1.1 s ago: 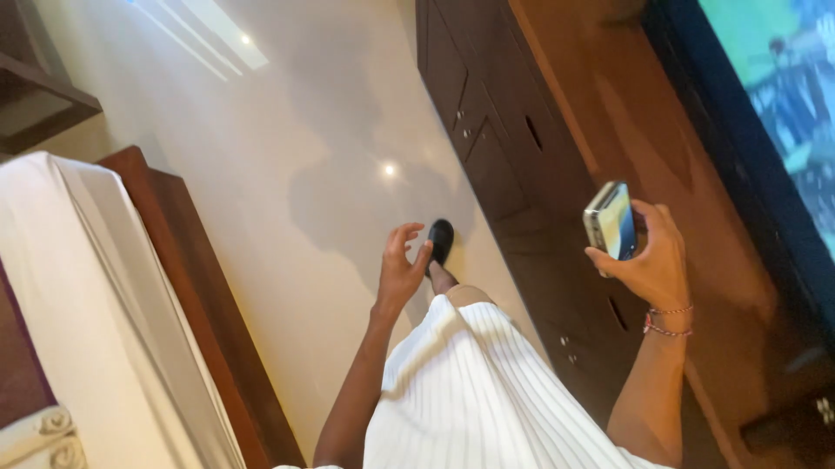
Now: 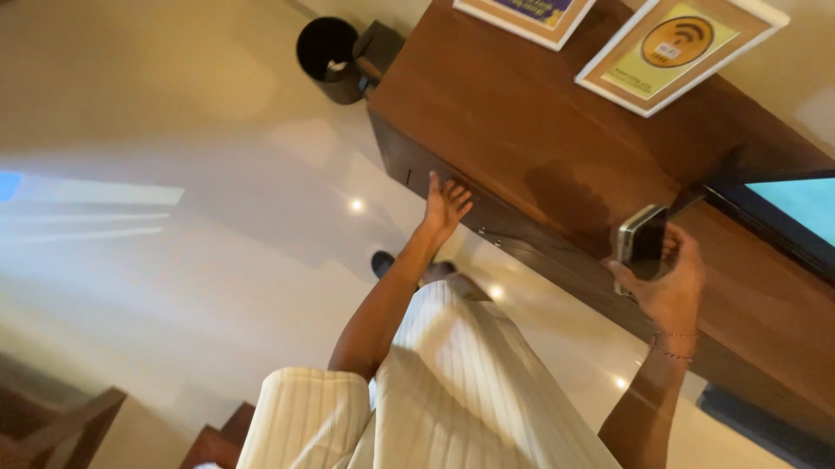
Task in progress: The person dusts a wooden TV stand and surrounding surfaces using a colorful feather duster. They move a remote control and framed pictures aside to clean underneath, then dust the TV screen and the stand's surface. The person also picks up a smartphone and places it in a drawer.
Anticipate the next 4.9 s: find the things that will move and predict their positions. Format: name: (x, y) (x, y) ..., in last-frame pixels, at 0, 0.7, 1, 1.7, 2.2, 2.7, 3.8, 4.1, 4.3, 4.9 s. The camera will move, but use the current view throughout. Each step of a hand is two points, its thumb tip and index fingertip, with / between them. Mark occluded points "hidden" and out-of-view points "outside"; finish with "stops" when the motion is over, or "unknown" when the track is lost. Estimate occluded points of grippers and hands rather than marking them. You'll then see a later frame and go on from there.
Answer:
smartphone: (642, 245) (573, 204) (532, 234) (381, 173) (433, 166) (417, 162) (410, 153) hidden hidden hidden
wooden drawer: (450, 186) (463, 209) (453, 239) (451, 232) (454, 239) (454, 239) (444, 216) (461, 201) (466, 182) (479, 186)
left hand: (429, 175)/(455, 178) (412, 181)/(446, 191) (384, 237)/(403, 249) (291, 211)/(336, 238) (279, 229)/(327, 245) (287, 222)/(330, 238) (349, 182)/(378, 209) (378, 153)/(393, 172) (399, 128)/(397, 140) (441, 107)/(432, 123)
right hand: (612, 263)/(665, 226) (546, 241)/(604, 213) (509, 268)/(570, 244) (380, 160)/(407, 177) (405, 204)/(407, 209) (401, 170)/(441, 186) (491, 257)/(509, 258) (539, 259)/(529, 265) (569, 224)/(544, 231) (551, 222)/(529, 221)

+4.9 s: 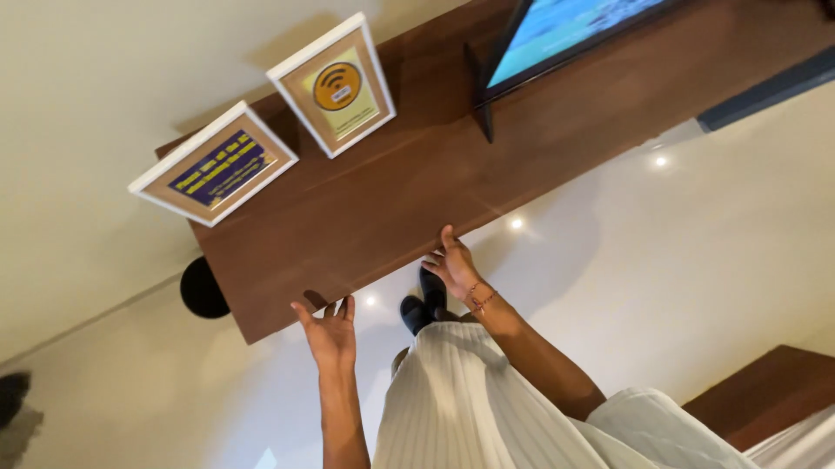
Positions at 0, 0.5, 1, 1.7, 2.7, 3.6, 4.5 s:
wooden drawer: (378, 276) (393, 288) hidden hidden hidden hidden hidden
left hand: (284, 296)/(301, 291) (461, 274)/(437, 268) (682, 282)/(646, 266) (825, 237)/(802, 234) outside outside outside
right hand: (448, 226)/(441, 234) (514, 257)/(506, 251) (720, 320)/(700, 308) outside outside outside outside

